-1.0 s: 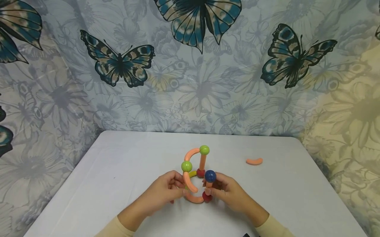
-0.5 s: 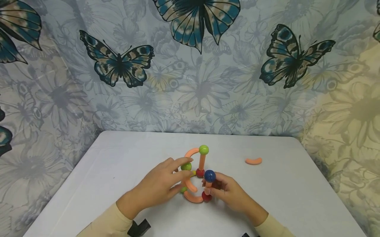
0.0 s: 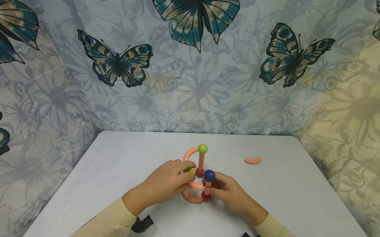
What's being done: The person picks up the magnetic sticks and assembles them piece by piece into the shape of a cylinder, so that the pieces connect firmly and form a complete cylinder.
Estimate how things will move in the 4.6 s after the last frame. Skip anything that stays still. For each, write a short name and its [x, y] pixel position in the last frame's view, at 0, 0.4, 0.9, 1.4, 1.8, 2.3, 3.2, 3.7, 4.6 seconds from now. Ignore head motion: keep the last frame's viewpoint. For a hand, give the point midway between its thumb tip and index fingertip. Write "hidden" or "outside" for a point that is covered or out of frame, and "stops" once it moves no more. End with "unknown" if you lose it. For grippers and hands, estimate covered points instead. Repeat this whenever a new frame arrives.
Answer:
curved peach magnetic stick: [195, 185] [196, 183] [190, 180] [194, 179] [195, 177] [195, 177] [194, 177] [193, 177] [199, 176]
left hand: [198, 185] [200, 183] [196, 180] [194, 178] [194, 177] [196, 178] [193, 171] [204, 165] [217, 175]
right hand: [210, 188] [210, 187] [211, 189] [210, 189] [211, 190] [211, 190] [215, 183] [249, 159] [263, 159]

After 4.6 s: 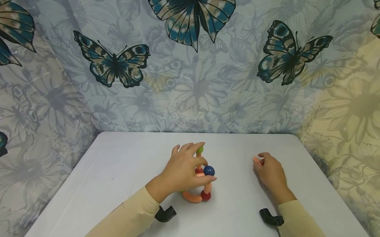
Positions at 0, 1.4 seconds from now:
curved peach magnetic stick: [257, 161] [222, 164]
right hand: [262, 158] [227, 162]

